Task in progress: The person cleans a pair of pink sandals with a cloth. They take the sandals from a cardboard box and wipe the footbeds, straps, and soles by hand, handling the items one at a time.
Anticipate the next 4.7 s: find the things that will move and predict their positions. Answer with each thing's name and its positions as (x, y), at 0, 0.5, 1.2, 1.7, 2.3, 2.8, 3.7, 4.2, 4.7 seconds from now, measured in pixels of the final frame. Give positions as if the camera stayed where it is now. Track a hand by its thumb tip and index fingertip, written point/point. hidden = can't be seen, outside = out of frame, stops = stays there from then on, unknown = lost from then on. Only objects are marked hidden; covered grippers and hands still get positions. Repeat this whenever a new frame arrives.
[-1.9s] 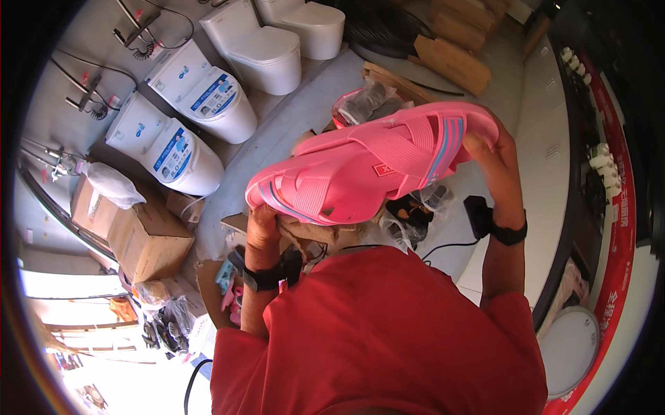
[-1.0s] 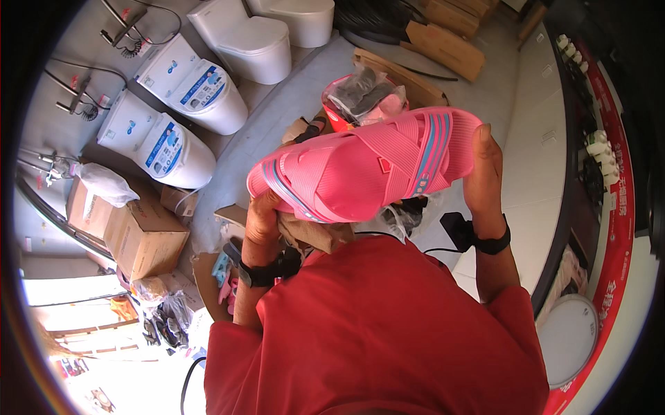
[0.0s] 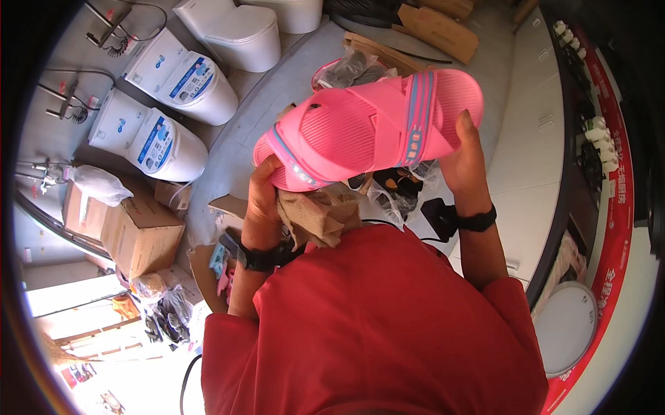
nested pair of pink sandals: (368, 129) (383, 116) (389, 125) (401, 118) (380, 91) (335, 80) (374, 140) (378, 138) (347, 108)
beige cloth: (317, 214) (322, 201) (330, 206) (332, 207) (346, 203) (358, 165) (407, 69) (505, 67) (423, 132)
left hand: (276, 154)/(297, 137) (318, 173)/(290, 109) (341, 193)/(303, 122) (345, 187)/(320, 115) (318, 132)/(334, 121) (287, 133)/(298, 115) (317, 160)/(323, 133) (300, 164)/(312, 134) (280, 154)/(290, 126)
right hand: (466, 106)/(433, 85) (487, 87)/(460, 67) (487, 93)/(458, 70) (497, 86)/(468, 64) (471, 72)/(420, 54) (363, 175)/(356, 143) (433, 77)/(436, 58) (508, 78)/(512, 58) (457, 121)/(454, 96)

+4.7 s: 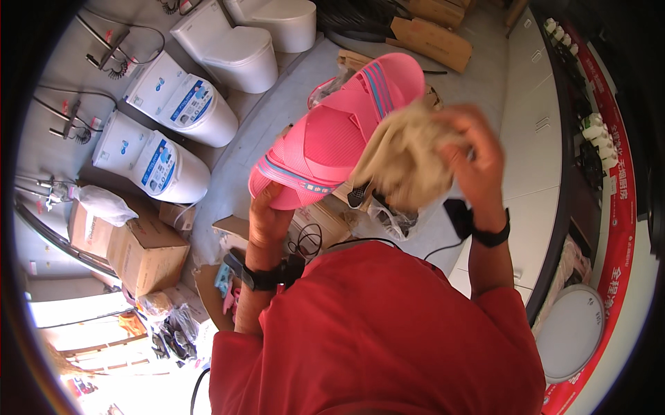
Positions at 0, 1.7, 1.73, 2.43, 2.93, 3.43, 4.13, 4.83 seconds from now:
nested pair of pink sandals: (337, 133) (311, 112) (311, 112) (315, 117) (293, 140) (295, 184) (314, 180) (319, 158)
beige cloth: (407, 156) (323, 188) (306, 213) (325, 188) (314, 212) (311, 252) (319, 250) (324, 267)
left hand: (274, 182)/(283, 153) (287, 167)/(305, 148) (289, 171)/(309, 151) (289, 164)/(314, 153) (285, 199)/(306, 182) (295, 230)/(309, 223) (307, 234)/(303, 228) (317, 253)/(327, 252)
right hand: (442, 142)/(437, 116) (352, 198)/(343, 180) (329, 232)/(312, 219) (335, 175)/(346, 146) (304, 210)/(328, 149) (310, 217)/(318, 204) (322, 204)/(324, 202) (320, 171)/(324, 166)

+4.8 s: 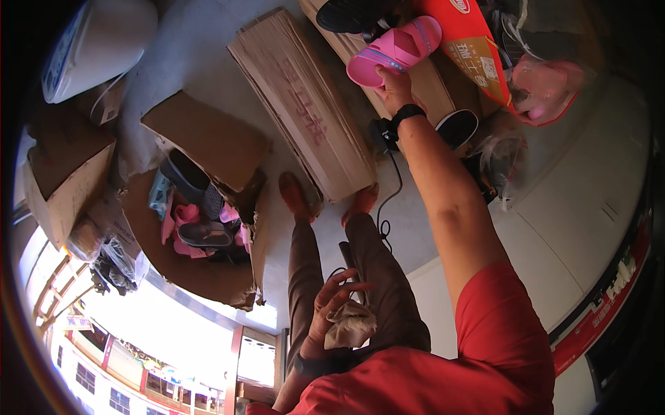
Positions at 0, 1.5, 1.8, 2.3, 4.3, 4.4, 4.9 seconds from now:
beige cloth: (350, 325) (342, 321) (306, 347) (264, 351) (226, 184) stops
left hand: (343, 293)/(352, 272) (331, 333)/(326, 311) (302, 351)/(308, 321) (257, 348)/(258, 339) (288, 254)/(289, 245) (287, 254)/(288, 245) (278, 259)/(280, 249)
right hand: (374, 65)/(383, 59) (361, 336)/(357, 319) (323, 373)/(316, 366) (279, 373)/(281, 367) (251, 236)/(257, 226) (249, 240)/(253, 229) (244, 198)/(241, 193)

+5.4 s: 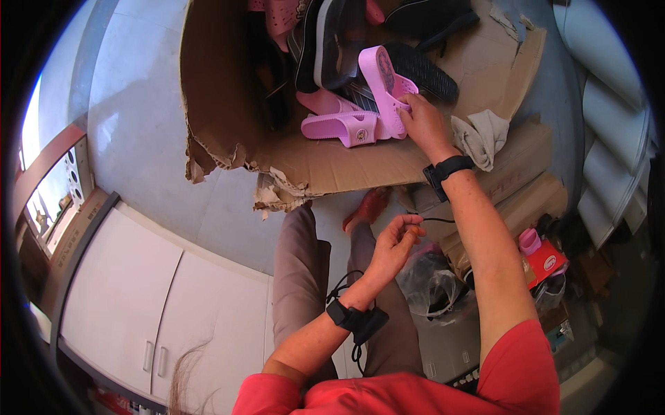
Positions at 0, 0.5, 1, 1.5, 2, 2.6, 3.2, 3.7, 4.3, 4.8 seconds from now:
pink cross-strap sandal with dotted toe: hidden hidden hidden (361, 3) (361, 3) outside outside (420, 38) (395, 40) (410, 28)
pink cross-strap sandal with blue stripe: hidden hidden hidden hidden hidden hidden outside (431, 45) (423, 48) (454, 38)
right hand: (402, 110)/(402, 102) (402, 105)/(401, 93) (409, 79)/(405, 72) (342, 55)/(371, 32) (358, 40)/(360, 28) (361, 21)/(371, 5) (382, 12)/(395, 2) (443, 67)/(450, 73) (427, 64)/(437, 61) (449, 56)/(464, 49)

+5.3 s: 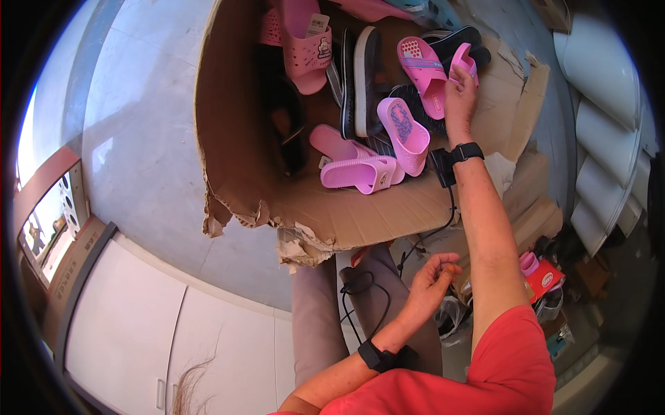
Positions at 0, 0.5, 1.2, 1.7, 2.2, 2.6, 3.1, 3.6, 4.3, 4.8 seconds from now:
beige cloth: (500, 172) (500, 172) (500, 172) (500, 172) (500, 172) (500, 172) (500, 172) (513, 231) hidden hidden
pink cross-strap sandal with blue stripe: (463, 68) (460, 72) (460, 72) (460, 72) (462, 80) (441, 147) (442, 221) (440, 249) (582, 355) outside
pale pink perforated slipper: (372, 8) (353, 2) (371, 33) (392, 50) stops
left hand: (450, 266)/(454, 256) (435, 252)/(441, 242) (446, 258)/(452, 251) (447, 270)/(451, 261) (443, 264)/(447, 256) (425, 251)/(418, 233) (412, 247)/(407, 230) (400, 275)/(395, 248) (534, 391)/(547, 365) outside
right hand: (446, 80)/(452, 68) (369, 17)/(371, 11) (395, 36)/(388, 31) (440, 94)/(434, 94) (465, 87)/(463, 86) (473, 138)/(468, 143) (469, 198)/(476, 186) (504, 224)/(511, 214) unknown

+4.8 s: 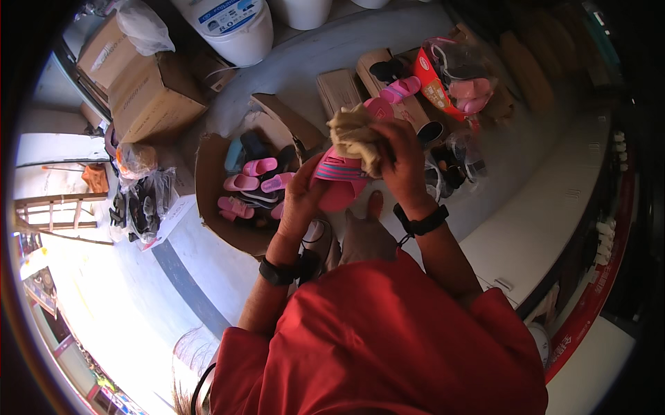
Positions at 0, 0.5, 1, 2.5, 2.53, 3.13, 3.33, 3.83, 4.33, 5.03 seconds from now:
beige cloth: (355, 137) (465, 136) (535, 129) (589, 161) (590, 159) (525, 192) (515, 195) (512, 230) (587, 212) (530, 181)
pink cross-strap sandal with blue stripe: (349, 162) (415, 145) (484, 131) (521, 123) (521, 122) (543, 102) (546, 128) (518, 155) (497, 141) (486, 112)
left hand: (328, 179)/(325, 155) (389, 155)/(394, 136) (435, 141)/(454, 115) (485, 117)/(487, 101) (486, 117)/(489, 101) (506, 109)/(513, 104) (508, 137)/(512, 122) (498, 126)/(501, 129) (486, 139)/(488, 123) (477, 129)/(476, 114)
right hand: (383, 142)/(379, 123) (461, 152)/(467, 129) (535, 127)/(541, 111) (586, 167)/(594, 159) (589, 169)/(597, 160) (514, 197)/(523, 181) (513, 190)/(528, 170) (508, 224)/(520, 191) (564, 218)/(592, 198) (510, 197)/(533, 173)

